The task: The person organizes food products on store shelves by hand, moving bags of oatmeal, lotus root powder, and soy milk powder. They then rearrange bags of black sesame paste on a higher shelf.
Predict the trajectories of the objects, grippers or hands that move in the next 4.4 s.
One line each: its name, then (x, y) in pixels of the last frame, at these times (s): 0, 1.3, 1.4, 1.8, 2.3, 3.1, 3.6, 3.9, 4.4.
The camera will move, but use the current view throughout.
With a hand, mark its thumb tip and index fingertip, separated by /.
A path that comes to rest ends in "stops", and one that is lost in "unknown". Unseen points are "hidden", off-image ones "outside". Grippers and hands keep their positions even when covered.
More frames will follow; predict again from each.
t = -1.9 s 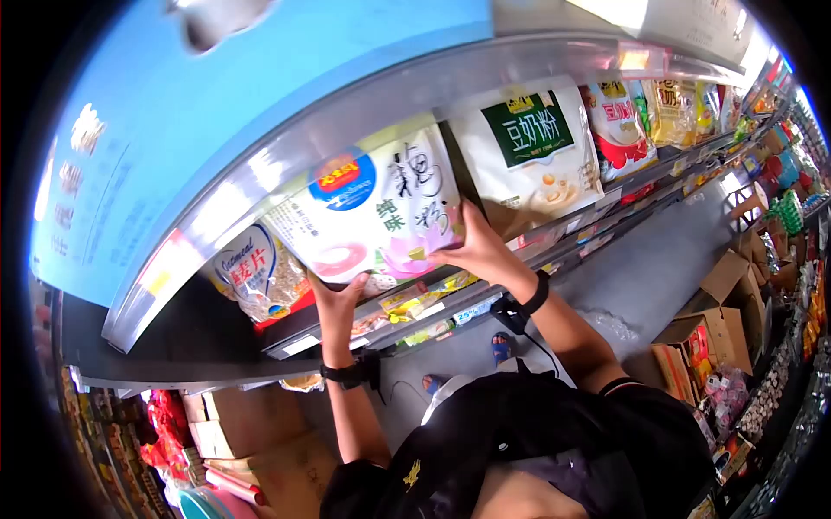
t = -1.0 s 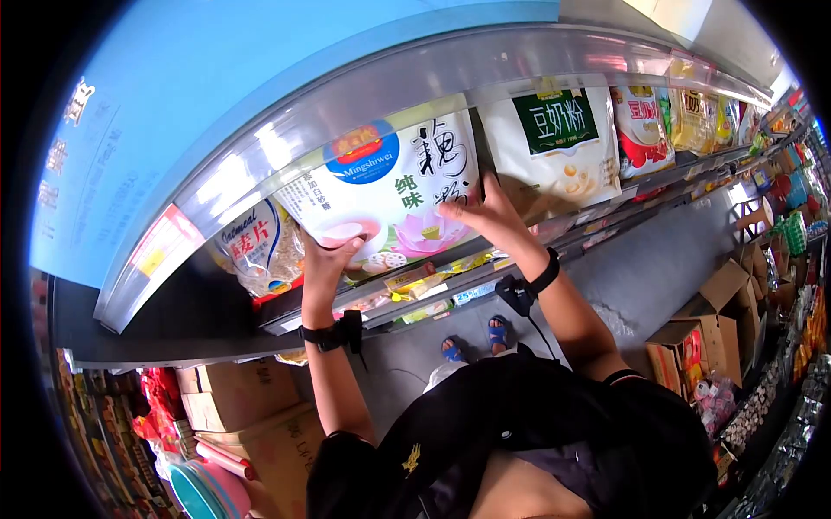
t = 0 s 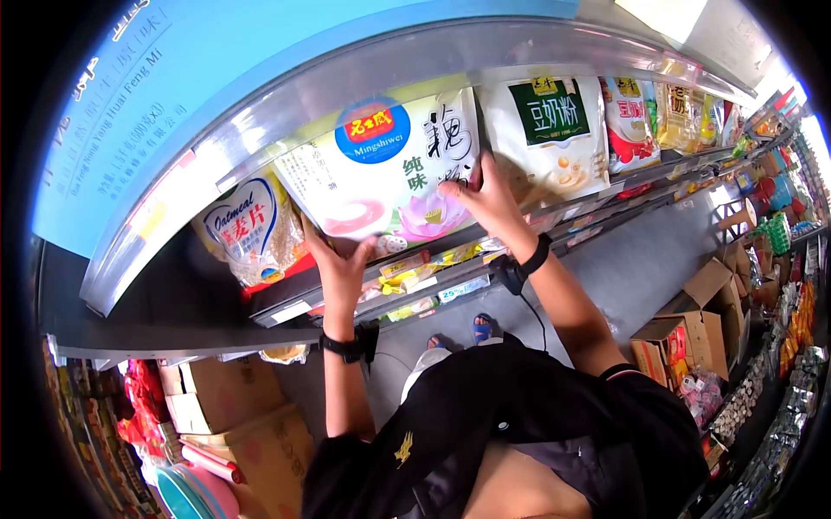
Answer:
white and lime lotus root powder bag: (383, 171) (401, 178) stops
white and green soy milk powder bag: (545, 134) (553, 130) (553, 129) (546, 112) (543, 124) (543, 131) (544, 129) (554, 132) (554, 132)
left hand: (372, 240)/(310, 212) (540, 192)/(495, 159) (541, 192)/(502, 155) (532, 163)/(495, 132) (529, 176)/(498, 147) (530, 194)/(538, 159) (541, 191)/(543, 153) (609, 182)/(607, 156) (631, 130)/(601, 116)
right hand: (443, 188)/(471, 156) (594, 168)/(600, 138) (592, 165)/(601, 137) (585, 145)/(593, 123) (579, 160)/(572, 135) (573, 169)/(605, 136) (587, 178)/(594, 141) (646, 156)/(650, 143) (648, 126)/(650, 117)

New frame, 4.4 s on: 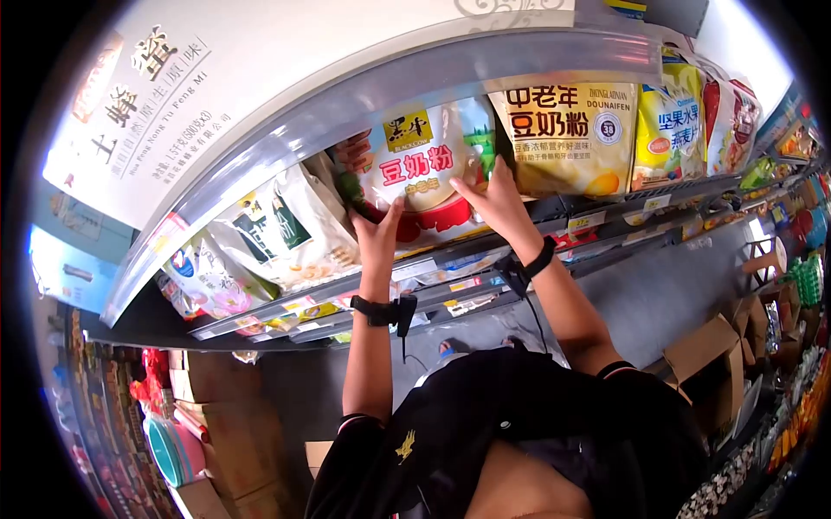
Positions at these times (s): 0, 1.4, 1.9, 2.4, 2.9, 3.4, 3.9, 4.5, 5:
golden soy milk powder bag: (569, 138) (569, 138) (569, 138) (569, 138) (569, 138) (569, 138) (569, 138) (581, 108) (552, 91)
left hand: (402, 200)/(368, 190) (391, 186)/(386, 179) (390, 187)/(366, 174) (402, 207)/(363, 202) (416, 223)/(362, 205) (438, 219)/(396, 181) (450, 220)/(414, 175) (535, 139)/(506, 125) (539, 132)/(499, 115)
right hand: (456, 180)/(489, 158) (454, 146)/(455, 142) (448, 149)/(450, 144) (433, 153)/(438, 136) (444, 184)/(490, 142) (436, 186)/(454, 128) (483, 195)/(484, 155) (613, 156)/(626, 138) (601, 130)/(611, 101)

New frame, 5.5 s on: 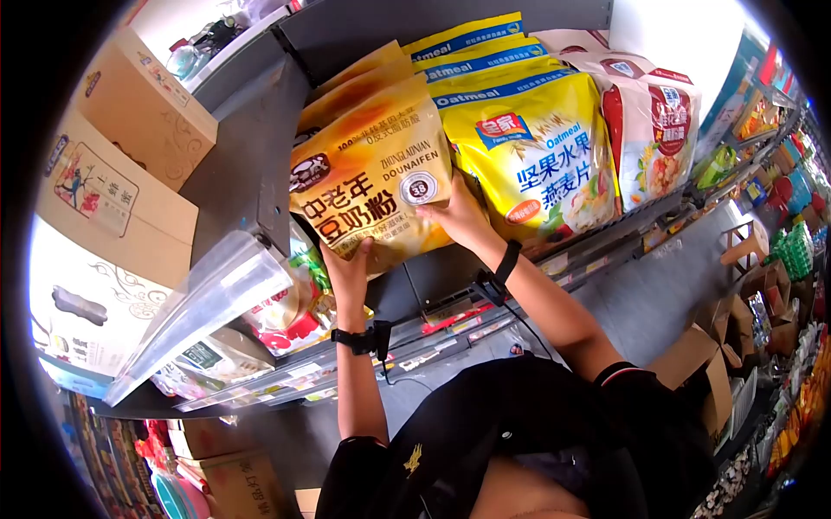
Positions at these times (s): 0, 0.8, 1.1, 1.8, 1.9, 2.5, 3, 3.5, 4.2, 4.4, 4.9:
yellow oatmeal bag: (532, 161) (532, 161) (532, 161) (542, 141) (542, 134) (521, 121) (518, 124) (520, 113) (524, 122) stops
left hand: (369, 238)/(337, 224) (402, 289)/(358, 263) (420, 280)/(385, 257) (528, 211)/(487, 183) (529, 206)/(493, 181) (523, 184)/(469, 164) (518, 188)/(479, 168) (516, 184)/(463, 155) (503, 228)/(434, 193) (504, 220)/(434, 183) (485, 240)/(452, 213)
right hand: (420, 208)/(438, 172) (421, 254)/(431, 204) (531, 233)/(545, 206) (587, 190)/(595, 146) (586, 185)/(593, 139) (580, 157)/(581, 125) (584, 135)/(577, 120) (578, 145)/(590, 130) (558, 194)/(592, 139) (555, 190)/(588, 138) (575, 206)/(594, 171)

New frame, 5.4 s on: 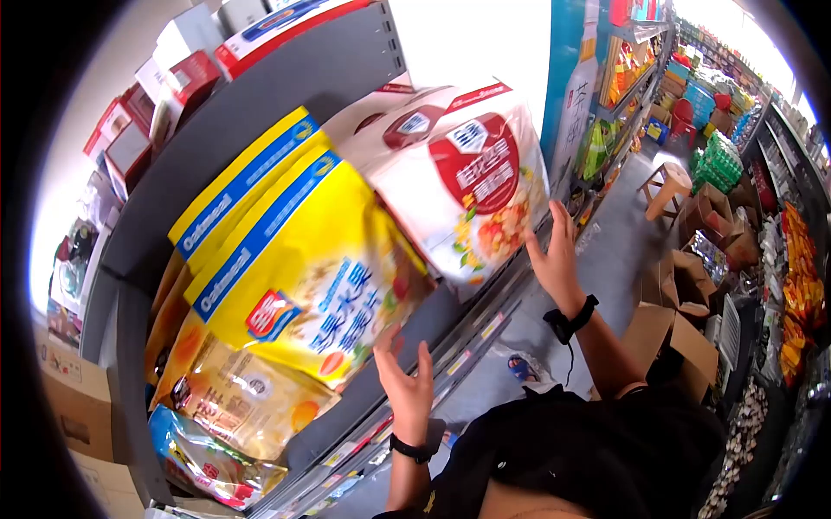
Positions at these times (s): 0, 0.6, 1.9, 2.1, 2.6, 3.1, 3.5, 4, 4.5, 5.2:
pink and red lotus root powder bag: (470, 192) (470, 170) (458, 167) (451, 162) (456, 168) (449, 159) (450, 160) (452, 160) (475, 180) (475, 180)
left hand: (420, 347)/(391, 327) (482, 246)/(436, 239) (457, 233)/(442, 232) (447, 223)/(428, 223) (463, 231)/(398, 234) (470, 230)/(431, 188) (480, 247)/(461, 213) (470, 254)/(458, 221) (499, 255)/(462, 239) (655, 133)/(648, 117)
right hand: (526, 234)/(551, 203) (530, 198)/(525, 172) (506, 191)/(497, 167) (498, 182)/(491, 160) (505, 206)/(521, 157) (500, 213)/(514, 160) (503, 221)/(510, 175) (506, 217)/(517, 172) (548, 222)/(547, 192) (685, 161)/(684, 154)

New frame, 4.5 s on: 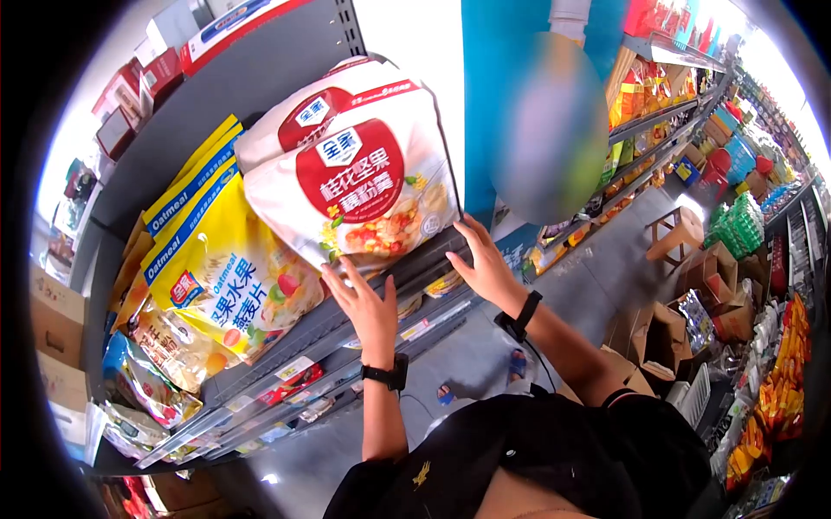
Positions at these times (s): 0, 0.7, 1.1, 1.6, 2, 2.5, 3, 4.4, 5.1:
left hand: (387, 278)/(341, 258) (647, 177)/(643, 155) (642, 126)/(642, 101) (636, 121)/(633, 93) (637, 107)/(627, 88) (629, 105)/(616, 95) (627, 98)/(616, 91) (618, 115)/(614, 98) (634, 133)/(635, 110)
right hand: (452, 255)/(459, 222) (682, 218)/(684, 210) (675, 193)/(676, 187) (660, 106)/(658, 100) (640, 79)/(639, 65) (639, 72)/(635, 64) (644, 70)/(638, 65) (642, 100)/(647, 83) (636, 99)/(640, 82)

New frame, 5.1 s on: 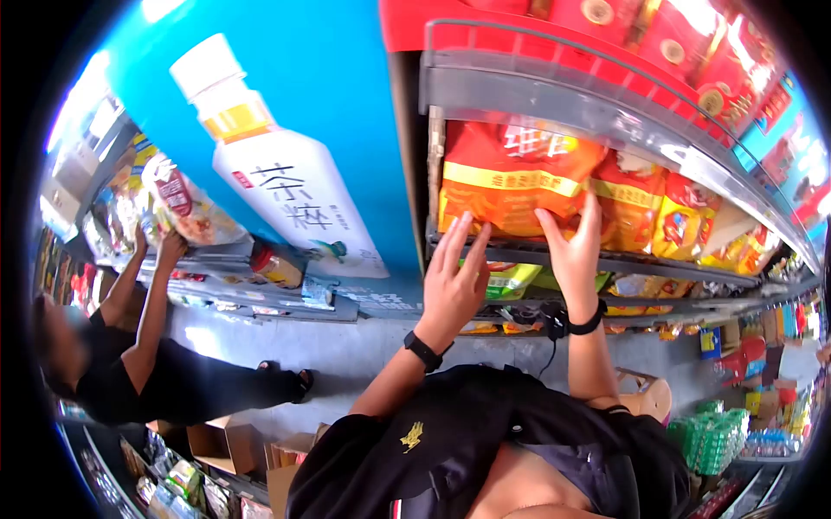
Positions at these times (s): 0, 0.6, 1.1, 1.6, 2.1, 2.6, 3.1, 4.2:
left hand: (477, 263)/(488, 227) (486, 255)/(468, 200) (496, 242)/(478, 187) (452, 237)/(433, 208) (449, 240)/(436, 209) (445, 233)/(438, 216) (454, 226)/(451, 199) (506, 225)/(454, 170)
right hand: (540, 212)/(585, 186) (519, 226)/(585, 184) (520, 219)/(585, 189) (527, 225)/(576, 186) (531, 218)/(572, 183) (534, 215)/(572, 185) (567, 235)/(580, 203) (535, 217)/(568, 175)

